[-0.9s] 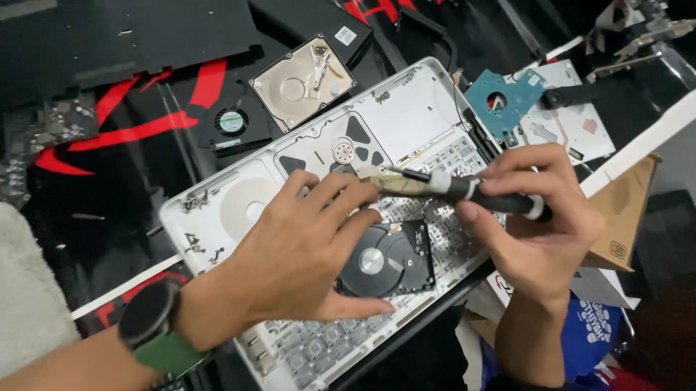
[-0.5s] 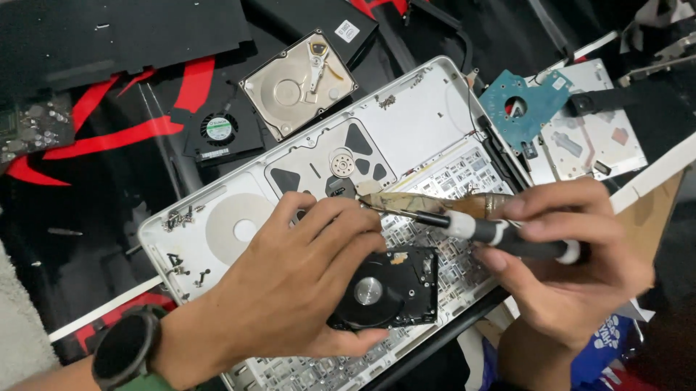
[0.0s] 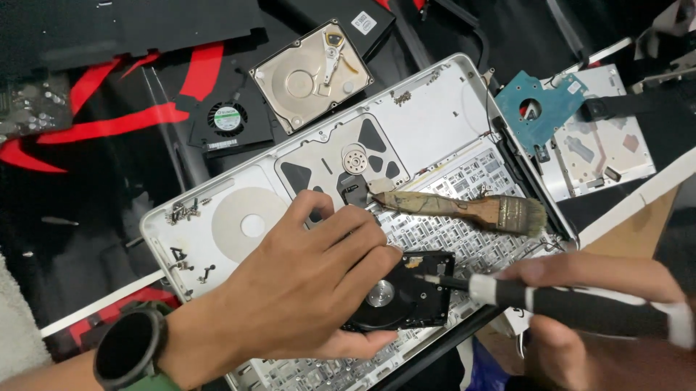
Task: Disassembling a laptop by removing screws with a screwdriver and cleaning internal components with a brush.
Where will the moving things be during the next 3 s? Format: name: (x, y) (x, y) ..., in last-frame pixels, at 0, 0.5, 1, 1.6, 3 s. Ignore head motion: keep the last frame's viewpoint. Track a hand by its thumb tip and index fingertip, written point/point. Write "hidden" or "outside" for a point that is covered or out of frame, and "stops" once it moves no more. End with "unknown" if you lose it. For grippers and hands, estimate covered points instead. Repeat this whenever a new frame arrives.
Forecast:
black and white screwdriver: (555, 302) (517, 300) (469, 336) (450, 309) (416, 305)
black hard drive casing: (396, 290) (392, 290) (394, 304) (391, 304) (386, 301)
left hand: (401, 332)/(381, 258) (399, 335)/(375, 257) (401, 348)/(370, 268) (396, 348)/(364, 267) (395, 345)/(361, 263)
right hand: (535, 295)/(529, 270) (502, 341)/(573, 279) (422, 301)/(488, 302) (435, 297)/(439, 255) (443, 297)/(434, 257)

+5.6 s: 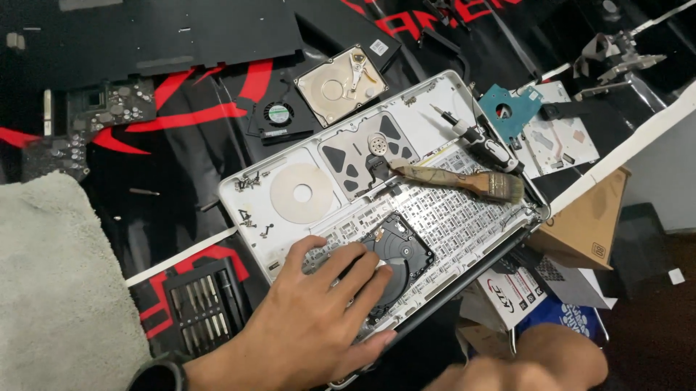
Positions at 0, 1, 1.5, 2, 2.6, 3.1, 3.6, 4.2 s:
black hard drive casing: (389, 264) (391, 279) (388, 283) stops
small metal magnet bracket: (398, 163) (398, 163) (398, 163) (404, 165) (402, 206) (401, 247) (387, 244) (394, 237)
left hand: (395, 335)/(385, 272) (405, 333)/(377, 294) (400, 338)/(386, 283) (396, 334)/(381, 282) (396, 333)/(382, 289) (395, 328)/(381, 268) stops
right hand: outside (386, 152)/(382, 139) (415, 147)/(406, 143) (414, 156)/(408, 164) (427, 246)/(423, 226) (412, 258)/(410, 241) (398, 253)/(394, 226) (405, 254)/(401, 241)

